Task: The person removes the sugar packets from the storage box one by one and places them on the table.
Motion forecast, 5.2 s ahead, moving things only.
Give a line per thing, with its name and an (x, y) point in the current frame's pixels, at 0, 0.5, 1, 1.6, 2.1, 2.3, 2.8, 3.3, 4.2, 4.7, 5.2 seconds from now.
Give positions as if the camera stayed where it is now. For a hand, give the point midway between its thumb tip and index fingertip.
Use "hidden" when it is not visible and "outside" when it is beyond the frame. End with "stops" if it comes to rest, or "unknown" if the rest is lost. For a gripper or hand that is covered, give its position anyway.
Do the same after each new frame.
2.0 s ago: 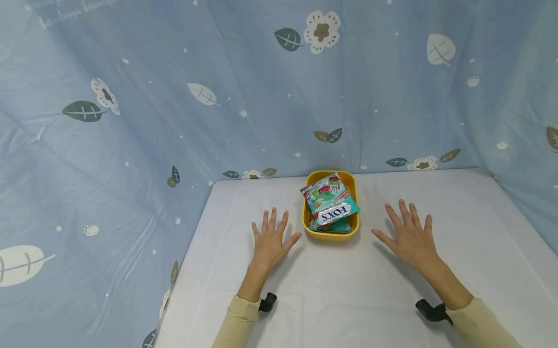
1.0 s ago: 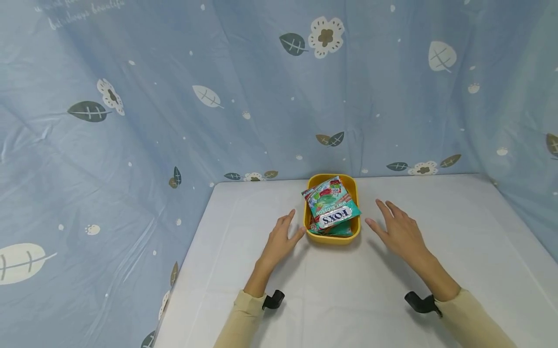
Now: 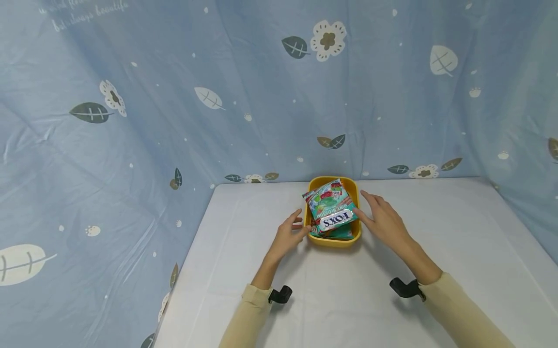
right hand: (360, 202) (352, 199) (343, 195) (340, 194) (335, 196) (333, 196) (329, 198) stops

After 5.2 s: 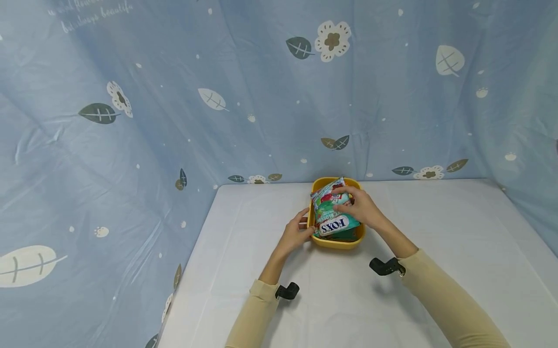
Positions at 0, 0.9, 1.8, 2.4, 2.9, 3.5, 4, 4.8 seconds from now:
teal Fox's candy packet: (334, 207) (337, 199) (344, 196) (356, 193) (365, 191) (373, 188) (379, 189) (389, 186)
right hand: (333, 201) (335, 192) (342, 188) (355, 185) (364, 182) (374, 179) (379, 180) (391, 177)

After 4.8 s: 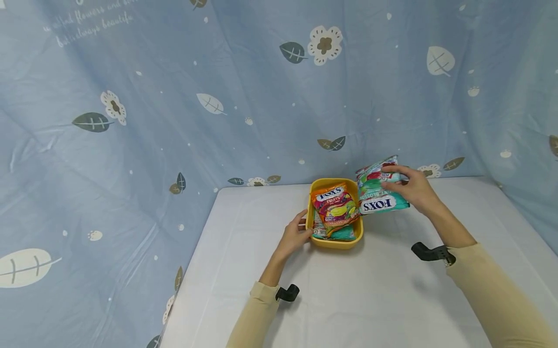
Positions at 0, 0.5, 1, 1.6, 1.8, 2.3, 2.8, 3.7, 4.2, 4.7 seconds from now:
teal Fox's candy packet: (381, 186) (384, 185) (386, 187) (387, 191) (388, 192) (387, 196) (385, 199) (384, 203) stops
right hand: (383, 176) (388, 176) (388, 178) (389, 181) (390, 182) (388, 185) (386, 189) (386, 193) stops

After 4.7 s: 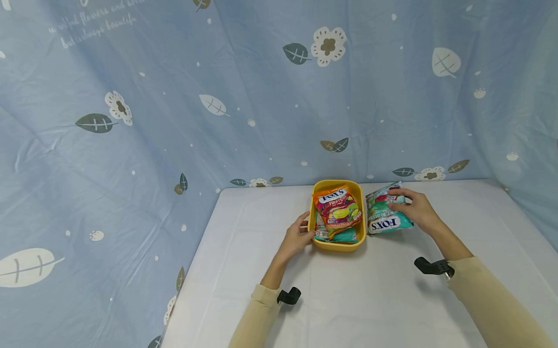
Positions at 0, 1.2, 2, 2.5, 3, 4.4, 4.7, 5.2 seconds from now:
right hand: (389, 198) (393, 201) (392, 204) (393, 207) (394, 208) (399, 211) stops

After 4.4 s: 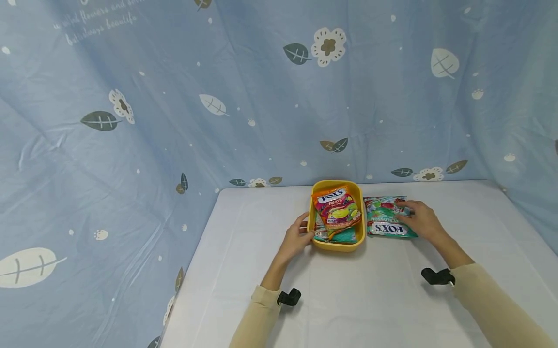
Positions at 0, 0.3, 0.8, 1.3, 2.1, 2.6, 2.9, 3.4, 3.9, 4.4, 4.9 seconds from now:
right hand: (398, 211) (400, 212) (400, 213) (398, 211) (392, 208) (387, 206) (384, 202) (376, 199) (365, 197) (359, 195) (351, 196)

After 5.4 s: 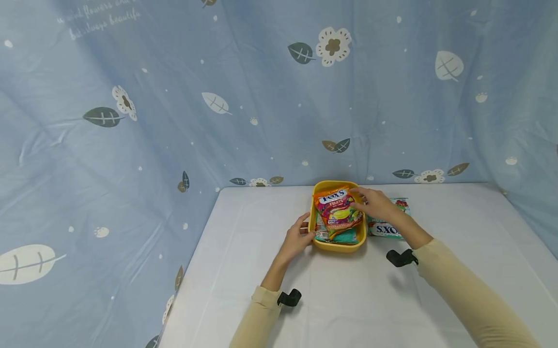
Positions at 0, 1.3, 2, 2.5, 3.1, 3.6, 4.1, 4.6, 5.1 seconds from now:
right hand: (350, 198) (345, 200) (341, 201) (338, 202) (337, 201) (336, 203) (338, 205) (338, 208) (337, 210)

